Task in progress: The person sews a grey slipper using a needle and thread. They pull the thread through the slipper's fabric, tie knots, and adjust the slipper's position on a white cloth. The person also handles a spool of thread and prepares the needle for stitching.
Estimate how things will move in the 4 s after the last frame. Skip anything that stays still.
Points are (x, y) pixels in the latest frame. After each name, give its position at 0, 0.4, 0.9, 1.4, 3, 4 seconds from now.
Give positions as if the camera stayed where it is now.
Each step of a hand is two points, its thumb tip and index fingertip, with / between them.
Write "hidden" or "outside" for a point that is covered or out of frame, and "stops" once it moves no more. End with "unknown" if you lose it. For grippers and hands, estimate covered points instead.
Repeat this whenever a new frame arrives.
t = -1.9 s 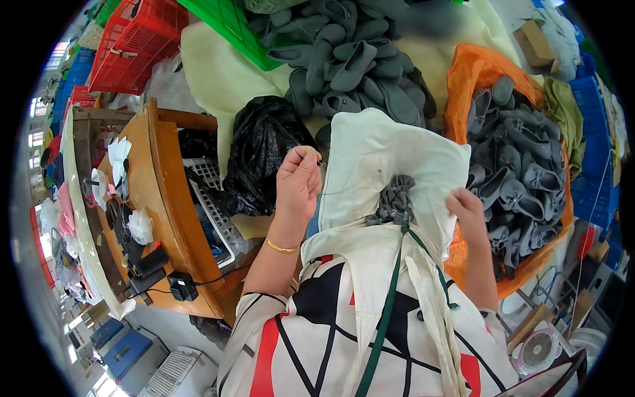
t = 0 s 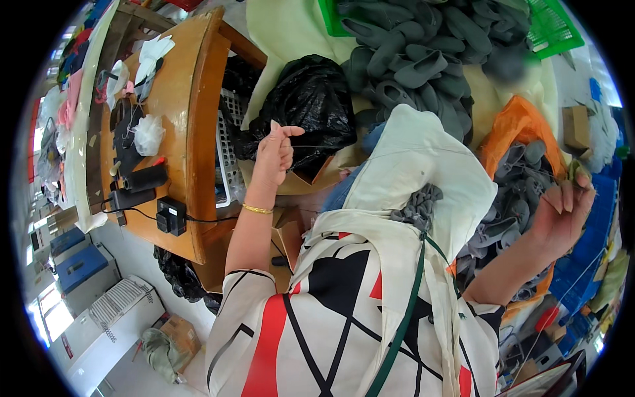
needle with grey thread: (417, 149) (445, 164) (496, 179) (496, 184) (472, 214) (417, 185)
left hand: (278, 122)/(298, 134) (309, 131)/(306, 137) (398, 345)/(468, 301) (491, 182)/(485, 194) (370, 139)/(367, 142) (360, 169)/(356, 170)
right hand: (591, 199)/(586, 186) (603, 215)/(600, 207) (526, 185)/(521, 183) (510, 193)/(504, 193) (552, 293)/(552, 293) (447, 198)/(447, 200)

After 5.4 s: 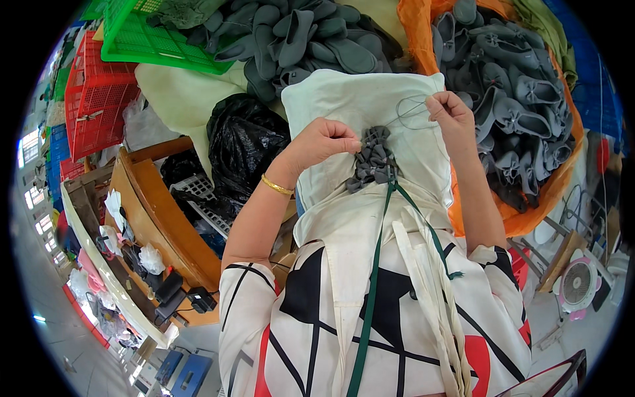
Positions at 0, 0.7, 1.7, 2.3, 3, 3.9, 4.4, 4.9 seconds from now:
left hand: (358, 146)/(357, 147) (333, 127)/(336, 127) (327, 130)/(331, 131) (335, 133)/(335, 134) (335, 142)/(338, 143) (338, 153)/(337, 145) (348, 146)/(353, 147) (364, 155)/(360, 159)
right hand: (429, 101)/(429, 103) (403, 162)/(412, 154) (361, 165)/(366, 168) (347, 151)/(356, 166) (351, 154)/(346, 134) (355, 148)/(358, 151) (345, 167)/(346, 162) (366, 138)/(372, 140)

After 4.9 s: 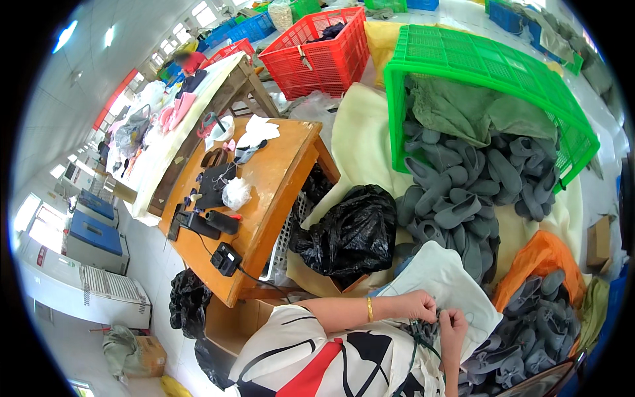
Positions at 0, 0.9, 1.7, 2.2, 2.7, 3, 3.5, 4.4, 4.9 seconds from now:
needle with grey thread: hidden hidden (432, 294) (453, 322) (466, 319) (472, 323) (463, 314) (466, 312) (468, 309)
grey fabric bow: hidden hidden hidden hidden hidden hidden (402, 327) (435, 315) (431, 319)
left hand: (433, 321)/(428, 320) (436, 309)/(432, 298) (380, 222)/(374, 222) (349, 207)/(347, 205) (356, 196)/(353, 193) (385, 218)/(385, 211) (397, 320)/(397, 317) (429, 322)/(435, 314) (424, 314)/(435, 310)
right hand: (443, 314)/(444, 317) (446, 313)/(446, 317) (466, 347)/(465, 349) (506, 391)/(507, 392) outside outside (506, 351)/(505, 346) (440, 322)/(439, 318) (448, 324)/(446, 323)

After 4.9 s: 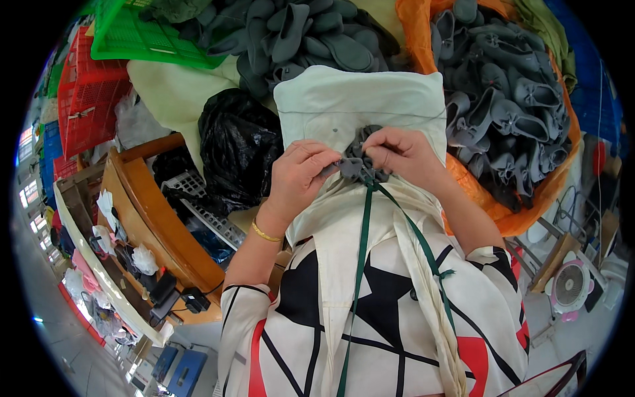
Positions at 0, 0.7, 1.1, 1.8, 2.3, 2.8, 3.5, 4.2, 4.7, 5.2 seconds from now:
needle with grey thread: (377, 113) (379, 113) (380, 114) (379, 113) (372, 115) (371, 116) (329, 124) (408, 133) (408, 107) (403, 103)
grey fabric bow: (347, 166) (347, 173) (347, 172) (346, 179) (348, 187) (348, 186) (335, 168) (325, 134) (399, 108) (392, 103)
grey slipper: hidden hidden hidden hidden hidden hidden hidden hidden (286, 66) (277, 77)
left hand: (334, 168)/(336, 156) (330, 176)/(336, 167) (332, 175)/(337, 167) (335, 180)/(339, 171) (347, 192)/(347, 181) (354, 195)/(354, 184) (332, 170)/(333, 160) (322, 137)/(319, 133) (292, 74)/(291, 75) (271, 78)/(270, 76)
right hand: (372, 150)/(369, 151) (369, 171)/(362, 166) (370, 175)/(363, 169) (370, 180)/(361, 177) (363, 187)/(361, 189) (360, 185)/(355, 175) (395, 150)/(390, 161) (517, 144)/(518, 135) (410, 111)/(409, 107) (407, 106)/(405, 103)

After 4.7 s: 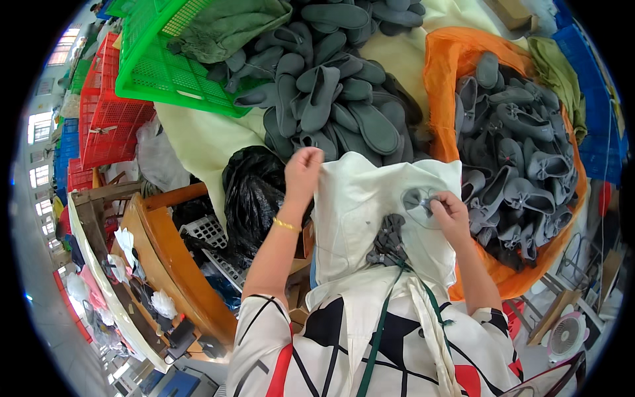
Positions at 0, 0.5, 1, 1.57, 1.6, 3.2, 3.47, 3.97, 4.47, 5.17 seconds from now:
needle with grey thread: (429, 201) (425, 197) (422, 202) (362, 246) (364, 243) (356, 249) (358, 248) (422, 232) (441, 216) hidden
grey fabric bow: (421, 201) (415, 197) (413, 199) (334, 257) (333, 256) (337, 257) (339, 256) (342, 255) (348, 256) (388, 227)
grey slipper: (316, 147) (305, 151) (332, 252) (334, 251) (334, 251) (334, 252) (334, 252) (329, 256) (338, 252) (382, 220)
left hand: (322, 157)/(321, 156) (299, 151)/(298, 149) (327, 285)/(324, 278) (339, 245)/(342, 236) (338, 246)/(341, 235) (343, 248)/(343, 237) (348, 248)/(347, 238) (351, 251)/(354, 244) (347, 245)/(353, 242) (397, 235)/(388, 233)
right hand: (430, 206)/(430, 201) (428, 201)/(427, 198) (428, 204)/(424, 201) (363, 259)/(361, 252) (365, 257)/(362, 251) (362, 254)/(361, 252) (362, 249)/(363, 246) (352, 243)/(352, 239) (557, 163)/(553, 161) (412, 264)/(413, 257)

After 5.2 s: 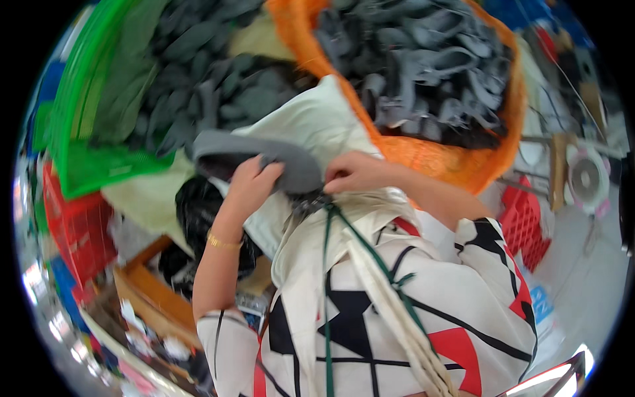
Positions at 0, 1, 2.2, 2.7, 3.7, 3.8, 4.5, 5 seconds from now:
needle with grey thread: hidden (352, 172) (311, 199) (321, 196) hidden hidden (345, 171) (306, 195)
grey fabric bow: (270, 164) (301, 192) (302, 197) (314, 194) (312, 198) (312, 192) (295, 216) (304, 214)
grey slipper: (260, 161) (301, 183) (296, 180) (294, 179) (294, 179) (295, 176) (290, 189) (291, 194)
left hand: (279, 165)/(278, 169) (307, 200)/(300, 194) (294, 201)/(303, 199) (307, 204)/(308, 198) (313, 206)/(316, 205) (312, 203)/(315, 202) (304, 213)/(302, 209) (305, 217)/(304, 212)
right hand: (330, 187)/(330, 181) (394, 136)/(397, 133) (323, 201)/(318, 198) (325, 200)/(324, 203) (312, 201)/(308, 197) (311, 180)/(305, 177) (308, 209)/(309, 204) (301, 174)/(304, 181)

